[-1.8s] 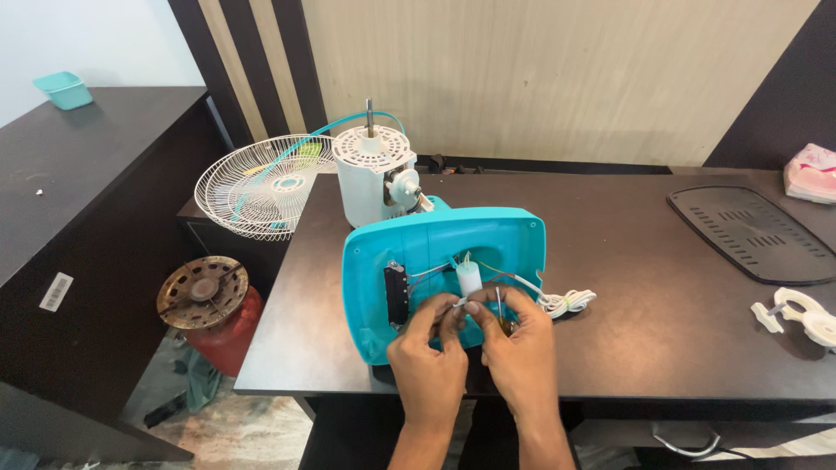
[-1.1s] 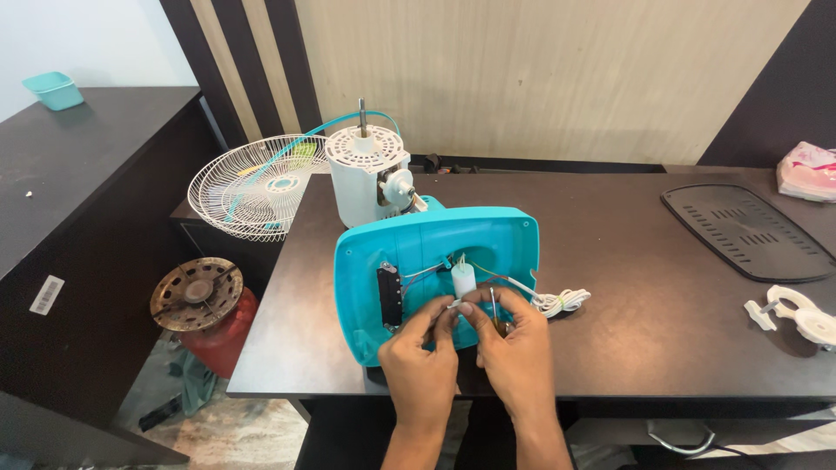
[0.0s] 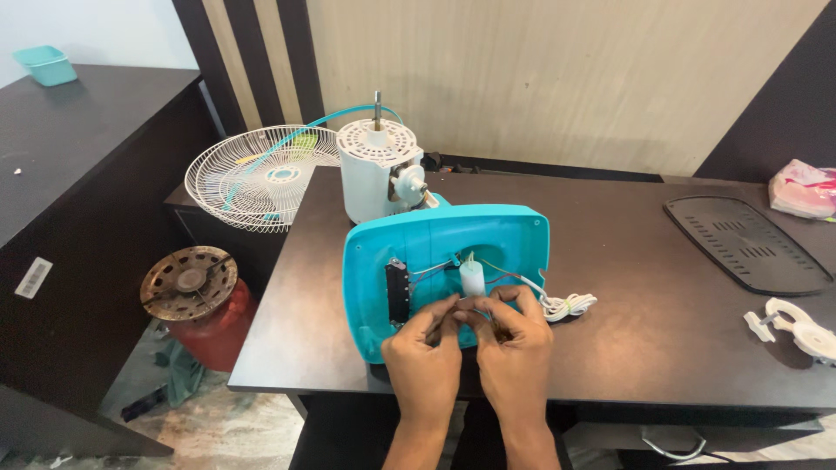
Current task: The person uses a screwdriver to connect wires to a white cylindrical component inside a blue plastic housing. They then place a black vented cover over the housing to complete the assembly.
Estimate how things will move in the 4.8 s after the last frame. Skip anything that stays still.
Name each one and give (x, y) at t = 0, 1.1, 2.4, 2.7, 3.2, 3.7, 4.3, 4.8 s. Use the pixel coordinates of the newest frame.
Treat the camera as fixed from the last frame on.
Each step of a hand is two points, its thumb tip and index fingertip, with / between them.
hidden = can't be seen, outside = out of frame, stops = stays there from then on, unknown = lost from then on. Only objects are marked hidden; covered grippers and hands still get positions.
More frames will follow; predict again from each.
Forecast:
left hand: (451, 313)/(453, 296) (452, 312)/(453, 298) (451, 311)/(446, 292) (434, 296)/(430, 289) (468, 303)/(453, 224) (467, 276)/(478, 267) (464, 305)/(451, 296) (448, 301)/(441, 295)
right hand: (466, 313)/(468, 299) (460, 314)/(464, 302) (452, 305)/(485, 279) (453, 303)/(486, 281) (461, 301)/(509, 293) (460, 297)/(486, 283) stops

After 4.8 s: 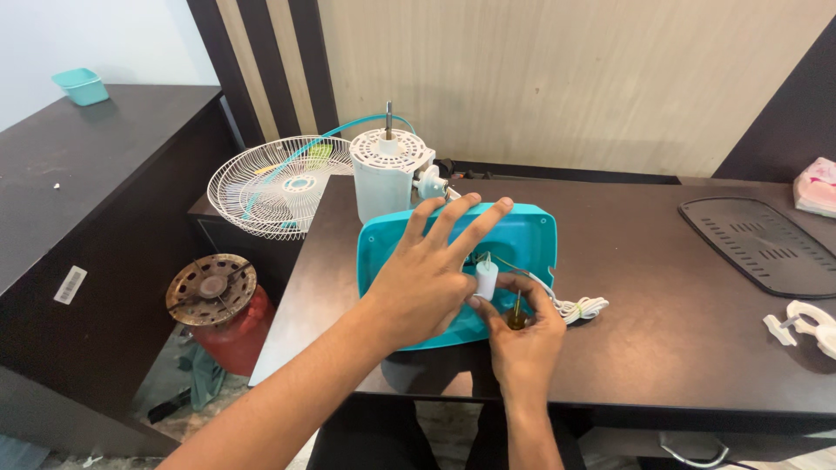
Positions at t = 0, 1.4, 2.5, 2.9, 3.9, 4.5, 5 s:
yellow-handled screwdriver: (516, 315) (543, 372) (505, 334) (499, 339) (498, 335) (498, 338) (492, 327)
right hand: (471, 300)/(496, 282) (529, 369)/(537, 343) (492, 336)/(490, 315) (494, 341)/(484, 314) (495, 342)/(488, 316) (492, 343)/(492, 319) (484, 331)/(488, 324)

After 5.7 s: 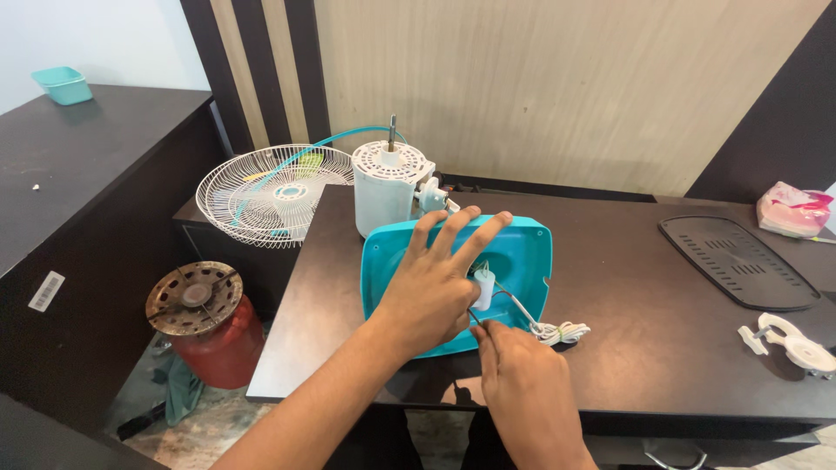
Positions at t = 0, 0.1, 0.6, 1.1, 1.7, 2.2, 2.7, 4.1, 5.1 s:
yellow-handled screwdriver: (481, 328) (487, 335) (485, 331) (486, 331) (482, 326) (488, 334) (500, 342) (498, 339) (490, 332)
right hand: (473, 335)/(484, 329) (474, 344)/(484, 326) (481, 337)/(486, 336) (478, 334)/(488, 341) (485, 330)/(489, 346) (481, 335)/(482, 323) (476, 337)/(491, 325) (479, 327)/(491, 315) (482, 333)/(485, 321)

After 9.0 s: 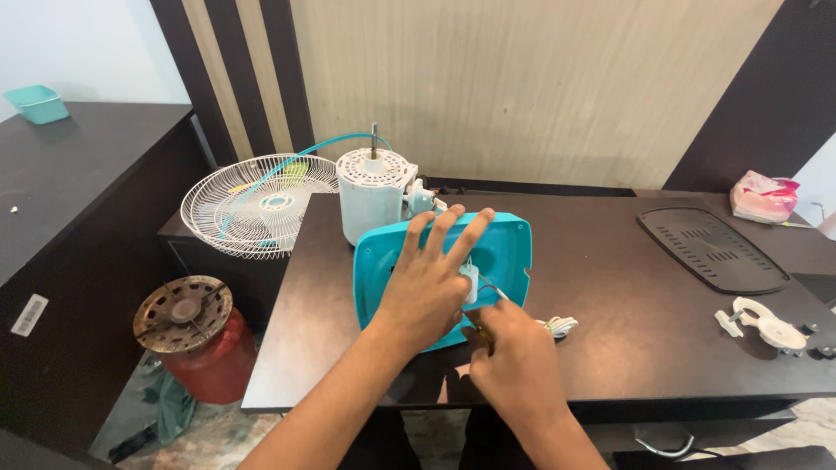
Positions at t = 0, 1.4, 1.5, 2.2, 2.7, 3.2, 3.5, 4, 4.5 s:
yellow-handled screwdriver: (483, 334) (475, 326) (471, 323) (475, 327) (498, 329) (530, 358) (556, 348) (543, 346) (502, 343)
left hand: (456, 300)/(446, 295) (455, 303)/(445, 297) (457, 301)/(448, 295) (457, 301)/(447, 296) (454, 295)/(445, 301) (458, 314)/(459, 296) (467, 308)/(454, 298) (458, 317)/(452, 297) (458, 325)/(446, 301)
right hand: (469, 333)/(471, 317) (477, 340)/(468, 316) (478, 343)/(467, 318) (470, 334)/(466, 320) (494, 324)/(482, 323) (505, 352)/(518, 329) (528, 344)/(537, 327) (541, 344)/(545, 336) (488, 344)/(489, 324)

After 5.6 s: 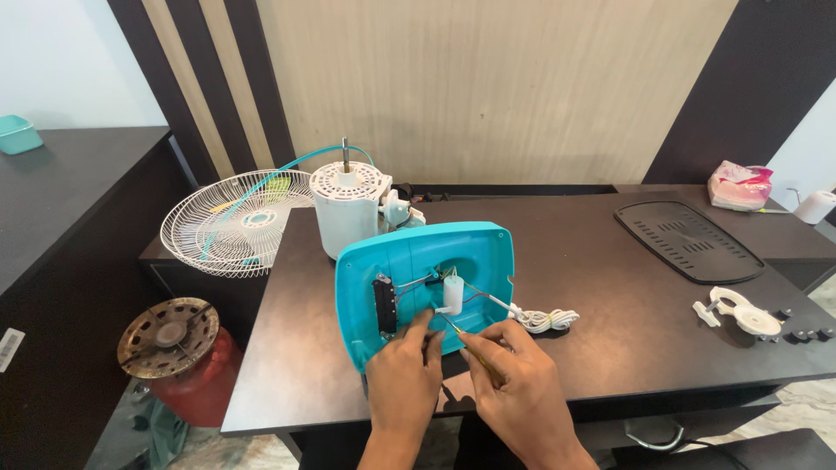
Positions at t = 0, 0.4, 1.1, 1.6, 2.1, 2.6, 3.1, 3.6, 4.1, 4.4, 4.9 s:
yellow-handled screwdriver: (473, 349) (470, 347) (465, 342) (478, 341) (512, 326) (511, 323) (503, 346) (484, 343) (474, 342) (467, 338) (461, 342)
left hand: (439, 334)/(429, 312) (441, 337)/(432, 292) (440, 337)/(433, 298) (435, 336)/(436, 302) (443, 332)/(436, 303) (442, 324)/(436, 311) (443, 327)/(429, 313) (446, 325)/(433, 307) (451, 320)/(436, 311) stops
right hand: (465, 356)/(459, 333) (464, 353)/(459, 333) (453, 352)/(459, 327) (459, 332)/(461, 327) (498, 320)/(486, 328) (497, 318)/(483, 310) (487, 353)/(500, 333) (467, 346)/(474, 328) (463, 347)/(466, 330) (461, 350)/(461, 330) (453, 345)/(460, 332)

